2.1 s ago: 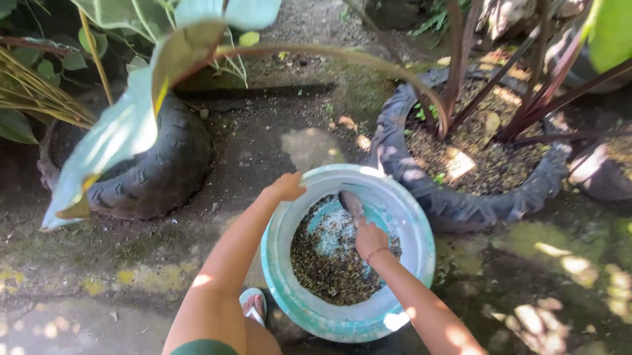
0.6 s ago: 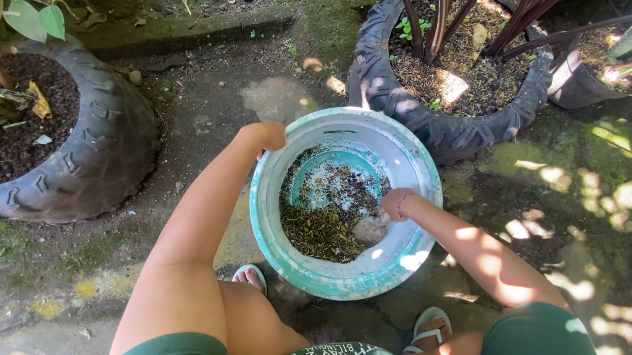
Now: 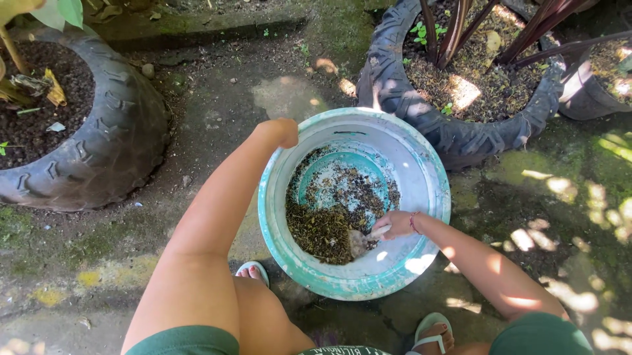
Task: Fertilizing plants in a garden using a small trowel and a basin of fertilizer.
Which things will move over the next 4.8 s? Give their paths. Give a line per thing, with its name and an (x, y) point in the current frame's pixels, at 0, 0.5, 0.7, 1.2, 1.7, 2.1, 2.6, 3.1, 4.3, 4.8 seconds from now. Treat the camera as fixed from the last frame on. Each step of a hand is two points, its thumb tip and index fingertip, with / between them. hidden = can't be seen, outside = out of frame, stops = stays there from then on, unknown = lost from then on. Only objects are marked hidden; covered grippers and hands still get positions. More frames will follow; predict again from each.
small metal trowel with pale handle: (366, 239) (365, 232) (366, 229) (364, 223) (385, 215) (408, 141) (410, 62) (415, 67) (416, 51) (424, 44)
left hand: (283, 139)/(286, 139) (284, 137)/(285, 137) (289, 136)/(287, 134) (303, 127)/(293, 128) (302, 120)/(301, 120) (298, 114)/(303, 115) (307, 109)/(310, 113) (304, 112)/(308, 116) stops
right hand: (384, 239)/(372, 230) (393, 234)/(378, 223) (392, 231)/(378, 219) (393, 228)/(380, 216) (411, 233)/(403, 214) (429, 169)/(424, 156) (407, 77)/(402, 80) (411, 76)/(406, 78) (412, 62)/(407, 62) (418, 53)/(412, 55)

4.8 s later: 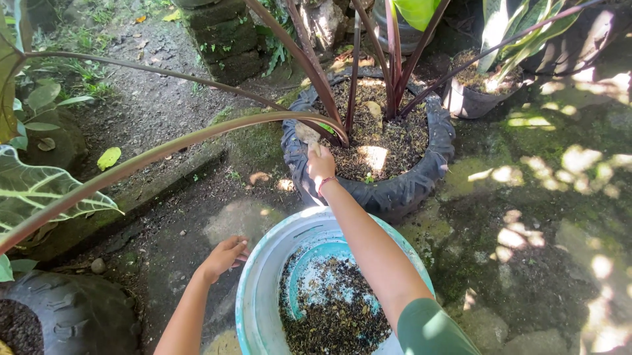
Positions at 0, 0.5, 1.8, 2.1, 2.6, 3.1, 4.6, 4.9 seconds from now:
small metal trowel with pale handle: (311, 140) (305, 147) (346, 269) (331, 280) (347, 298) (352, 331) (342, 330) (354, 313)
left hand: (244, 244)/(250, 242) (245, 244)/(250, 243) (249, 247)/(254, 245) (250, 251)/(255, 249) (244, 259)/(245, 252) (242, 261)/(241, 251) (241, 256)/(239, 252) (235, 254)/(234, 251)
right hand: (310, 149)/(308, 151) (309, 158)/(303, 159) (368, 273)/(354, 260) (363, 288)/(345, 279) (377, 296)/(355, 293) (367, 326)/(352, 320) (372, 321)/(352, 312) (390, 311)/(367, 299)

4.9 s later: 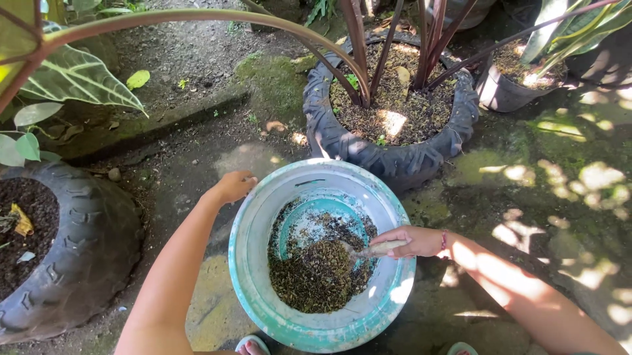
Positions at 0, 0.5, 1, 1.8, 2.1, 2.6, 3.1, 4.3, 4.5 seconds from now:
small metal trowel with pale handle: (355, 254) (391, 207) (417, 122) (386, 76) (382, 80) (384, 77) (389, 72) (387, 66) (382, 66)
left hand: (256, 181)/(255, 180) (254, 177)/(253, 175) (263, 176)/(261, 176) stops
right hand: (389, 259)/(370, 245) (433, 219)/(412, 207) (441, 140)/(436, 131) (391, 78)/(389, 78) (387, 81)/(385, 78) (385, 80)/(386, 79) (389, 79)/(390, 75) (390, 79)/(396, 69) (384, 80)/(390, 74)

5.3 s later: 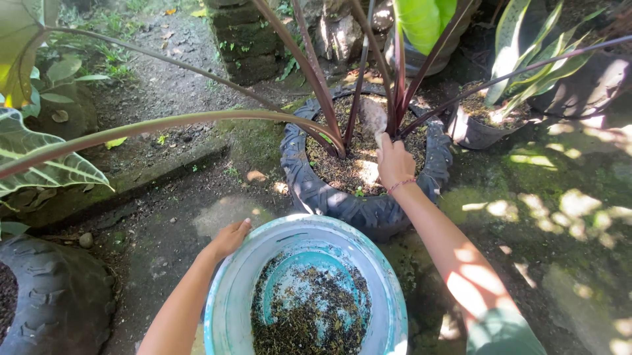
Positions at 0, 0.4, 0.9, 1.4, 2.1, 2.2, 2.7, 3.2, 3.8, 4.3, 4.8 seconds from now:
small metal trowel with pale handle: (376, 124) (384, 149) (380, 178) (383, 188) (300, 285) (299, 303) (325, 316) (321, 305) (326, 306) (331, 313) (344, 272)
left hand: (248, 219)/(247, 224) (246, 218)/(244, 219) (245, 221)/(243, 221) (248, 225)/(243, 226) (246, 236)/(245, 224) (246, 236)/(246, 225) (245, 236)/(245, 223) (245, 235)/(247, 221) (243, 237)/(243, 221) (244, 232)/(239, 222) (238, 225)/(237, 222)
right hand: (377, 151)/(384, 135) (388, 175)/(392, 161) (405, 206)/(390, 189) (418, 219)/(401, 200) (334, 289)/(317, 281) (329, 301)/(313, 296) (344, 313)/(331, 309) (349, 297)/(337, 292) (354, 302)/(339, 294) (364, 300)/(347, 293) (390, 265)/(371, 252)

